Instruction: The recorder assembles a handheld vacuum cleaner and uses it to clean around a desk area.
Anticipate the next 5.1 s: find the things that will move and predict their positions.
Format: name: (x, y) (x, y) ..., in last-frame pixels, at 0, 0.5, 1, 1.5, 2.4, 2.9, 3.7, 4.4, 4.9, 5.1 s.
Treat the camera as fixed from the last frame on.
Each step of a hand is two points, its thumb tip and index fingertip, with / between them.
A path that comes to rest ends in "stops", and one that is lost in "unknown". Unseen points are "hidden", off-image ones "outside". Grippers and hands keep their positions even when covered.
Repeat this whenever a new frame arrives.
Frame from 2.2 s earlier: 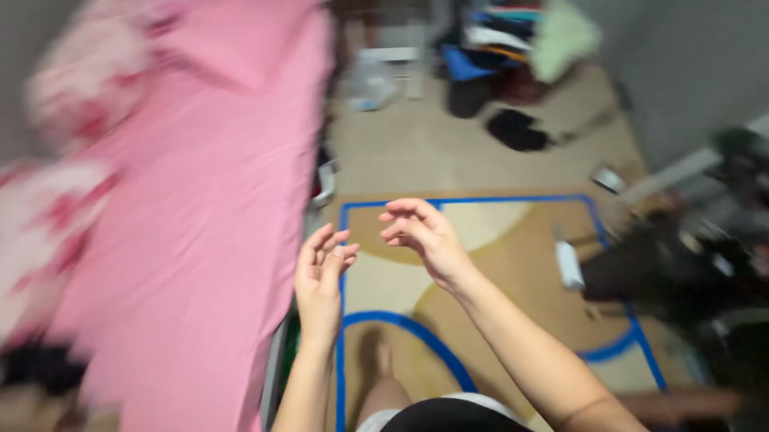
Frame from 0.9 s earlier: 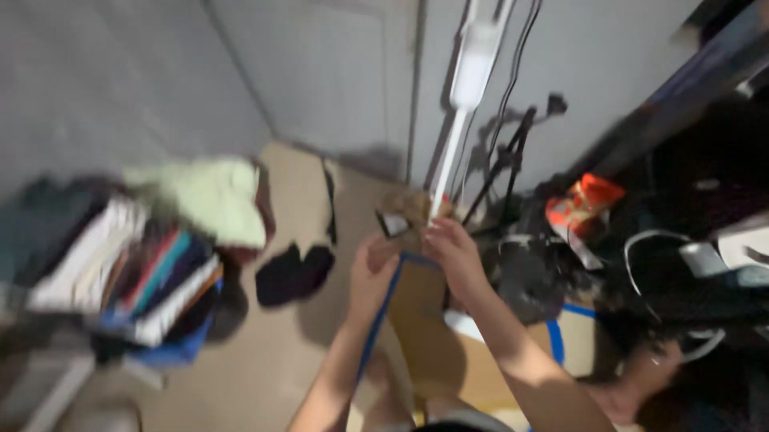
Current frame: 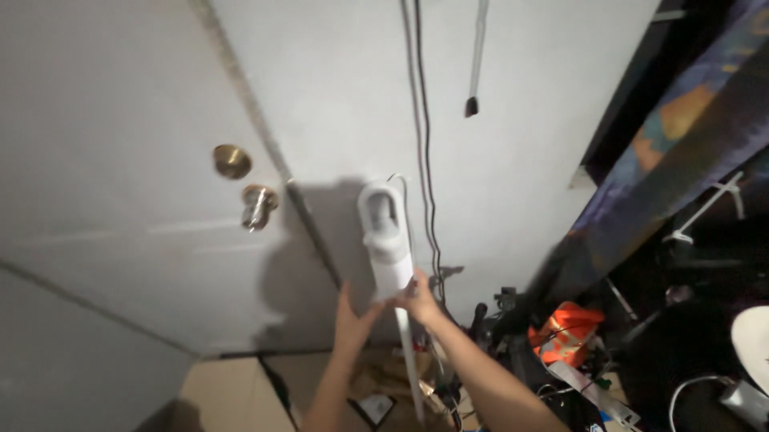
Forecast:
white handheld vacuum body: (387, 248) (381, 241) (332, 324) outside outside hidden hidden hidden hidden hidden
long white extension tube: (407, 350) (404, 352) (387, 389) outside outside outside outside outside outside outside
small white crevice nozzle: (418, 408) (424, 392) outside outside outside outside outside outside outside outside
left hand: (381, 303)/(347, 281) (384, 268)/(354, 247) (331, 347)/(307, 316) outside outside outside outside outside outside outside
right hand: (393, 300)/(410, 265) (376, 284)/(398, 251) (336, 365)/(353, 313) outside outside outside outside outside outside outside

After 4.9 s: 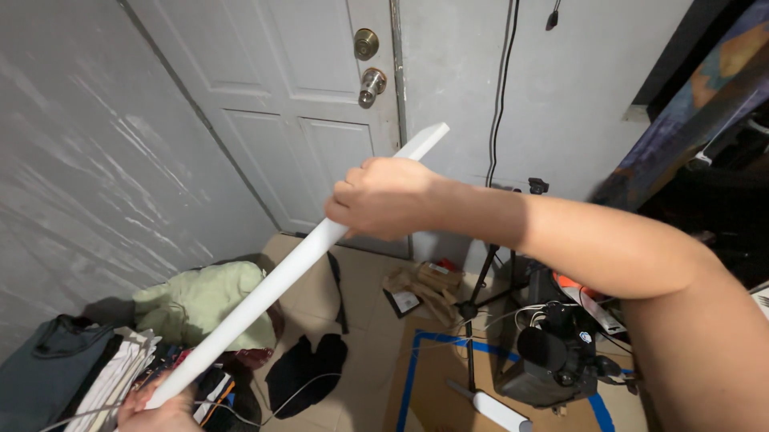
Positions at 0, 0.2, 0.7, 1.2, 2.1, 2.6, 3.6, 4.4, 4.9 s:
white handheld vacuum body: hidden hidden hidden outside (361, 386) (354, 395) (331, 388) (420, 411) (420, 411)
long white extension tube: (234, 324) (237, 326) (237, 339) (266, 355) (325, 353) (321, 358) (274, 373) (265, 359) (317, 308)
small white crevice nozzle: (417, 146) (414, 147) (390, 138) (268, 190) (304, 270) (328, 303) (255, 331) (344, 249) (394, 288)
left hand: (122, 396)/(133, 408) (125, 400)/(135, 414) (155, 414)/(163, 424) (276, 385)/(285, 375) (351, 314)/(340, 295) (356, 331)/(351, 334) (306, 325)/(294, 310) (281, 319)/(280, 331) (326, 313)/(323, 314)
right hand: (350, 235)/(347, 209) (351, 235)/(341, 205) (336, 247)/(317, 215) (268, 280)/(277, 274) (321, 317)/(322, 306) (315, 313)/(292, 279) (248, 349)/(250, 340) (333, 269)/(335, 264) (390, 308)/(392, 307)

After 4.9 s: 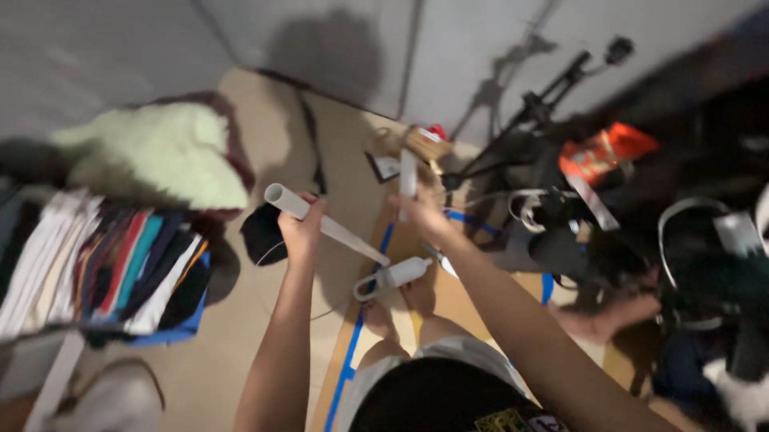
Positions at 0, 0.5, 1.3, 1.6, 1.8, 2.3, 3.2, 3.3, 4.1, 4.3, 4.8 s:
long white extension tube: (327, 226) (367, 193) (364, 239) (366, 243) (371, 247) (376, 229) stops
small white crevice nozzle: (407, 178) (446, 211) (409, 233) (407, 237) (406, 241) (428, 228) (428, 228) (428, 228) hidden hidden hidden
gray paneled door: (318, 42) (318, 42) (318, 42) (318, 42) (318, 42) (318, 42) (318, 42) (318, 42) outside outside outside
left hand: (321, 201)/(316, 202) (306, 204)/(309, 207) (314, 273)/(320, 275) (321, 273)/(327, 269) (325, 277)/(332, 275) (361, 261)/(359, 258) (403, 66)/(389, 46) (408, 18)/outside outside outside outside
right hand: (395, 197)/(396, 194) (434, 229)/(445, 223) (407, 244)/(411, 242) (407, 247)/(413, 245) (412, 249)/(416, 240) (417, 249)/(418, 238) (450, 91)/(449, 78) (460, 58)/(459, 45) outside outside outside

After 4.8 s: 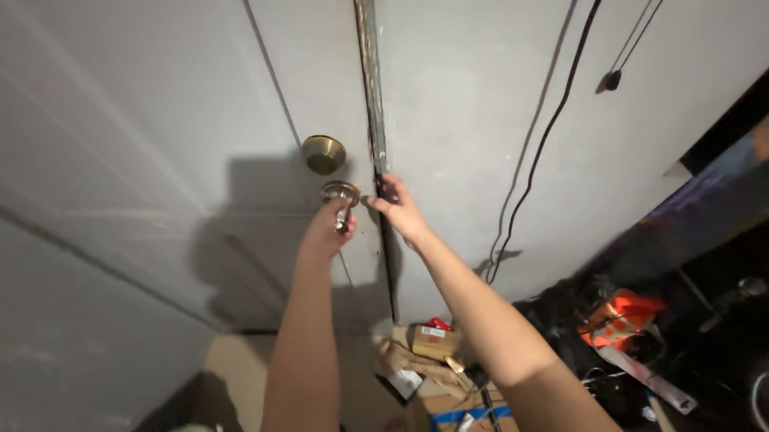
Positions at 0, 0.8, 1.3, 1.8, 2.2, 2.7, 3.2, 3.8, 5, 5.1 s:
white vacuum floor head: hidden (259, 269) (259, 269) (259, 269) (259, 269) (259, 269) (259, 269) (259, 269) (237, 297) (232, 295)
gray paneled door: (228, 168) (97, 383) outside outside stops
left hand: (347, 200)/(348, 207) (339, 359)/(323, 346) outside (170, 335)/(148, 342) (178, 304)/(161, 317) (187, 287)/(167, 300) (243, 288)/(233, 303) (276, 301)/(270, 315) (273, 308)/(271, 322) (274, 308)/(271, 328)
right hand: (375, 199)/(385, 177) (313, 370)/(285, 382) (276, 311)/(269, 310) (201, 254)/(195, 259) (162, 248)/(152, 255) (179, 230)/(169, 235) (231, 246)/(220, 252) (259, 286)/(249, 284) (244, 304)/(247, 301) (245, 303)/(244, 302)

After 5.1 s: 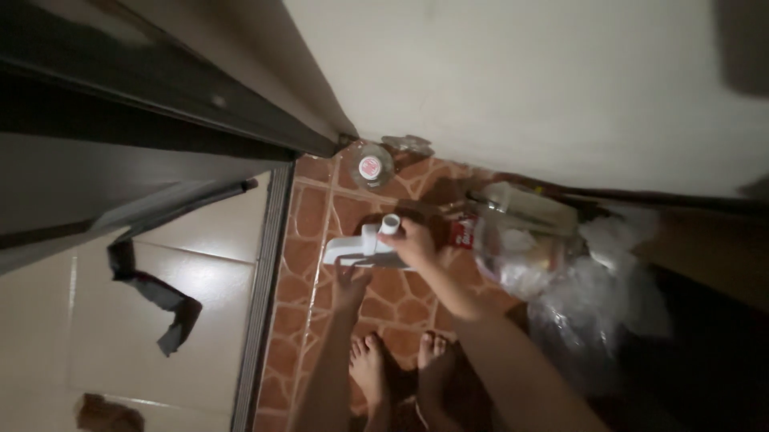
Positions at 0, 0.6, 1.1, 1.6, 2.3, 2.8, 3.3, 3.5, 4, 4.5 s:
left hand: (368, 274)/(339, 255) outside unknown
right hand: (378, 234)/(389, 223) outside unknown

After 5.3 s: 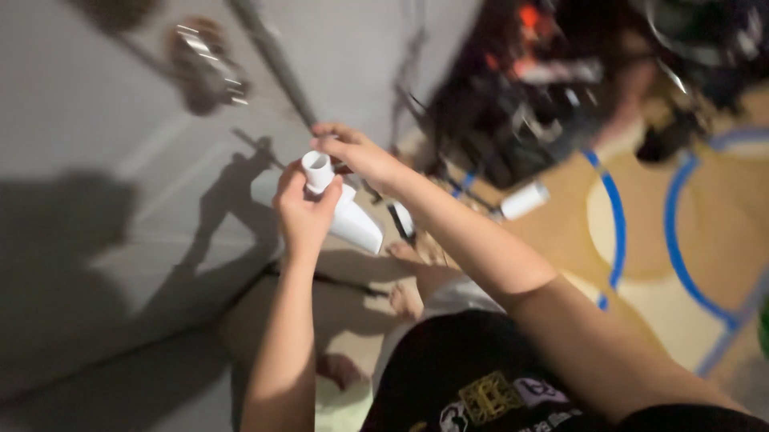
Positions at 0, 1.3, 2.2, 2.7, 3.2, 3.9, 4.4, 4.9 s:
long white extension tube: (467, 249) (467, 249) (472, 250) (546, 268) (663, 290) outside outside outside
white vacuum floor head: (328, 208) (481, 205) (473, 202) (508, 187) (535, 171) (571, 161) (592, 173) (577, 184)
left hand: (336, 179)/(316, 159) (499, 216)/(500, 209) (482, 217)/(486, 210) (511, 210)/(519, 202) (545, 194)/(552, 184) (586, 184)/(595, 170) (592, 209)/(611, 201) (575, 221)/(593, 213)
right hand: (316, 142)/(314, 130) (497, 266)/(501, 264) (479, 249)/(485, 248) (555, 283)/(563, 276) (682, 309)/(689, 293) outside unknown

